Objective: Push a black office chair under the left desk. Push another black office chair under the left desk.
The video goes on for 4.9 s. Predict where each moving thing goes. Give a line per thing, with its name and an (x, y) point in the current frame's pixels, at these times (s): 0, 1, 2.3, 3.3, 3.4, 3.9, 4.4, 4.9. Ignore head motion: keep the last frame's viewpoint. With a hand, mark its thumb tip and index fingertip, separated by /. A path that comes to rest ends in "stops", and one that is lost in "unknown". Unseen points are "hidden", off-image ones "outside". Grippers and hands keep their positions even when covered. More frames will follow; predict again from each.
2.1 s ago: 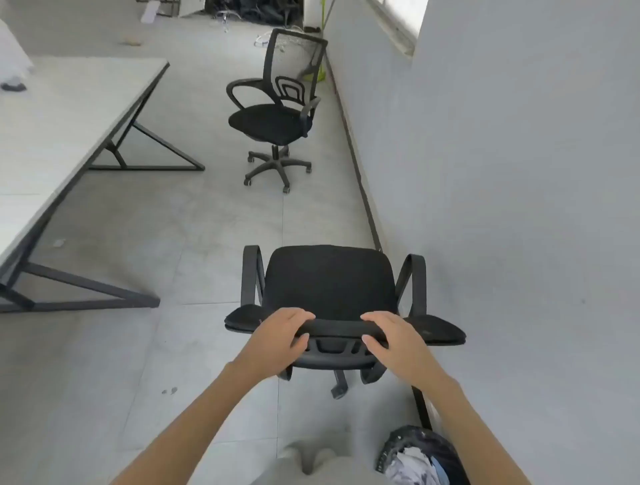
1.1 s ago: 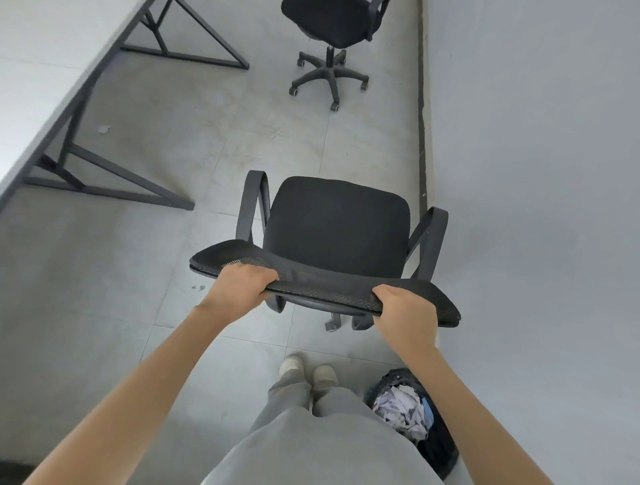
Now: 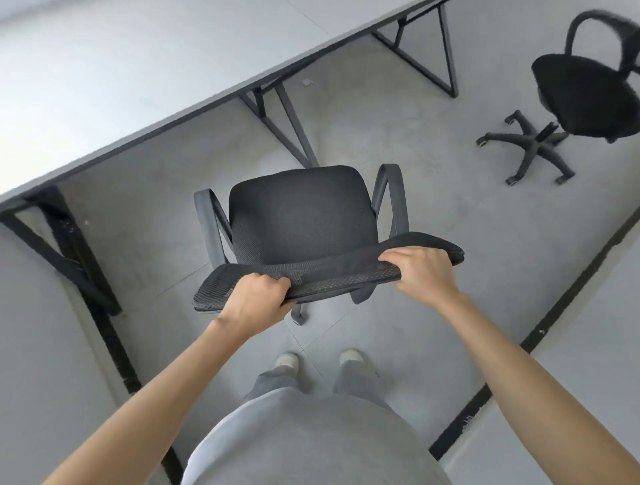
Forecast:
black mesh office chair: (310, 240) (195, 212) (55, 172) (221, 219) stops
left hand: (275, 315)/(267, 305) (237, 232)/(210, 250) (59, 207)/(61, 194) (427, 173)/(445, 174) (446, 166)/(464, 167) (580, 117)/(599, 116) outside outside
right hand: (401, 277)/(383, 264) (280, 171)/(264, 168) (144, 154)/(132, 145) (477, 253)/(480, 240) (528, 221)/(530, 208) outside outside outside

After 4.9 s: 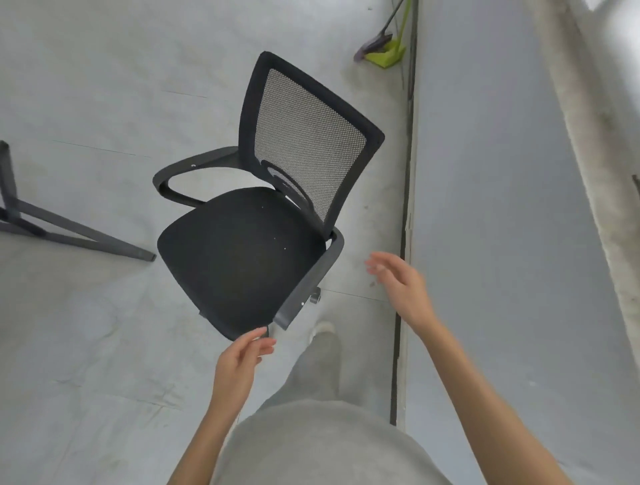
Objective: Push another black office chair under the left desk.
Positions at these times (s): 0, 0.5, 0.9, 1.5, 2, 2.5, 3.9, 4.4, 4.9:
black mesh office chair: (262, 220) (262, 220) (262, 220) (272, 246) (267, 261) (268, 270) (236, 314) (206, 347) (143, 414)
left hand: (258, 340)/(270, 331) (337, 167)/(345, 161) (354, 155)/(353, 147) (381, 210)/(359, 187) (362, 248)/(348, 233) (349, 293)/(339, 267) (323, 340)/(312, 323) (295, 340)/(283, 339) outside
right hand: (381, 270)/(368, 257) (397, 140)/(389, 138) (358, 104)/(359, 110) (394, 172)/(385, 187) (370, 177)/(358, 174) (372, 201)/(356, 197) (310, 225)/(300, 230) (249, 229)/(238, 240) (185, 360)/(174, 356)

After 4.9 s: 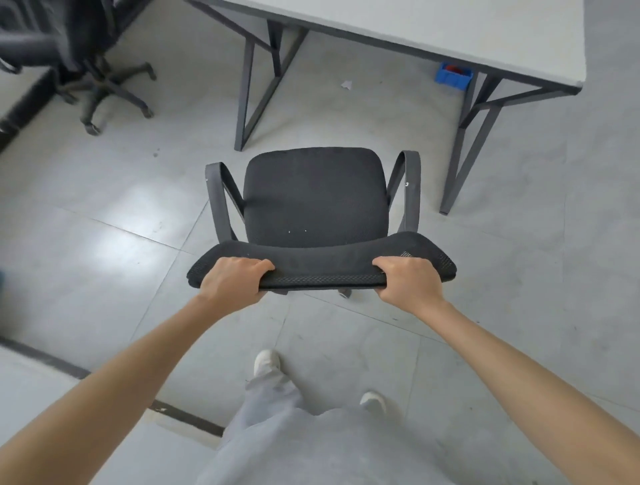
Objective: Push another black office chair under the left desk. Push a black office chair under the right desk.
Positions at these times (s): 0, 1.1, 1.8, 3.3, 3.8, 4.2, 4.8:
black mesh office chair: (318, 225) (280, 64) (278, 22) (348, 155) stops
left hand: (264, 283)/(269, 268) (216, 56)/(217, 47) (233, 13)/(241, 27) (431, 157)/(446, 162) outside outside outside
right hand: (375, 283)/(378, 270) (238, 90)/(248, 90) (251, 40)/(266, 60) (498, 256)/(516, 248) outside outside outside

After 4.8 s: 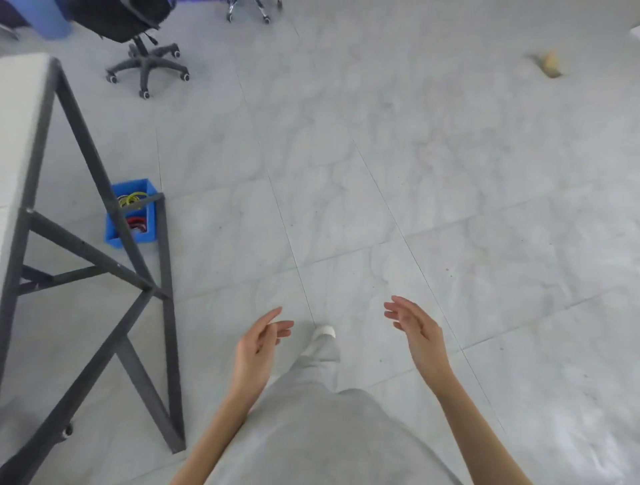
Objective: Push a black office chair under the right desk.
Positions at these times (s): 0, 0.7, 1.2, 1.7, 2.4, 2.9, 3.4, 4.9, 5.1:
black mesh office chair: (128, 25) (128, 25) (128, 25) (128, 25) (128, 25) (128, 25) (128, 25) outside outside
left hand: (271, 324)/(283, 309) (264, 94)/(271, 84) (248, 6)/outside outside outside outside outside outside outside
right hand: (400, 313)/(388, 300) (335, 75)/(326, 68) (308, 12)/(301, 7) outside outside outside outside outside outside

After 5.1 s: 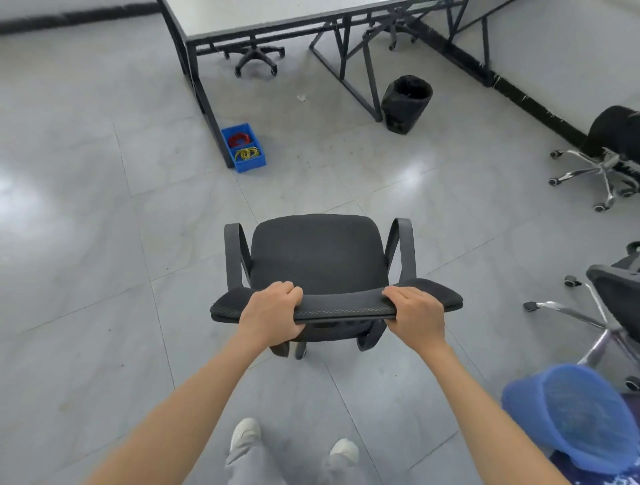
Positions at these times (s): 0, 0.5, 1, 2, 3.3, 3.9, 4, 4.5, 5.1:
black mesh office chair: (322, 282) (321, 230) (317, 182) (321, 105) (324, 85) (356, 119) stops
left hand: (299, 319)/(291, 307) (303, 234)/(297, 219) (282, 151)/(279, 135) (300, 47)/(297, 37) (315, 14)/(317, 10) (391, 13)/(397, 21) (414, 17)/(420, 23) (487, 44)/(495, 46) outside
right hand: (390, 322)/(386, 303) (382, 220)/(378, 215) (350, 139)/(347, 144) (346, 51)/(344, 45) (353, 14)/(350, 11) (402, 53)/(409, 48) (410, 64)/(419, 62) (524, 62)/(531, 63) (611, 93)/(621, 89)

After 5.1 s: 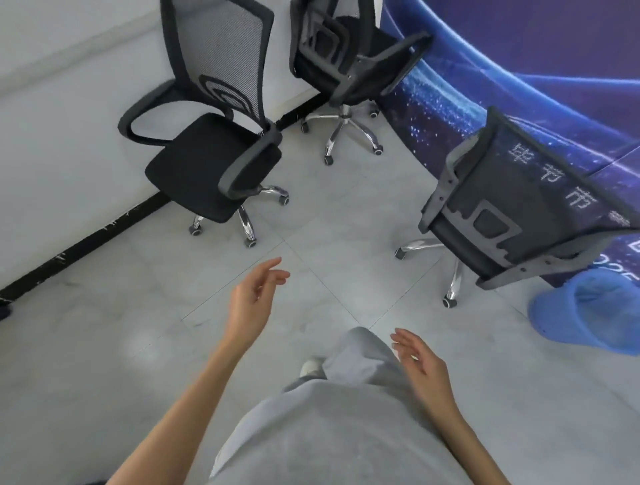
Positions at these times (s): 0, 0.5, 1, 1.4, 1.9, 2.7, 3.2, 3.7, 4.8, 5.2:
black office chair with chrome base: (212, 140) (212, 140) (212, 140) (213, 158) (215, 157) (216, 175) (219, 184) (221, 215) (145, 277) (87, 312)
left hand: (270, 278)/(283, 261) (304, 162)/(314, 148) (276, 29)/(279, 14) (261, 7)/outside (259, 37)/(243, 22) (247, 58)/(242, 67) (239, 99)/(238, 104) (260, 106)/(262, 111) (125, 216)/(125, 225) (22, 268)/(13, 271)
right hand: (399, 350)/(391, 333) (386, 126)/(379, 114) (343, 43)/(335, 27) outside outside (238, 25)/(233, 32) (248, 54)/(247, 55) (234, 64)/(230, 73) (119, 154)/(119, 159) (9, 196)/(13, 198)

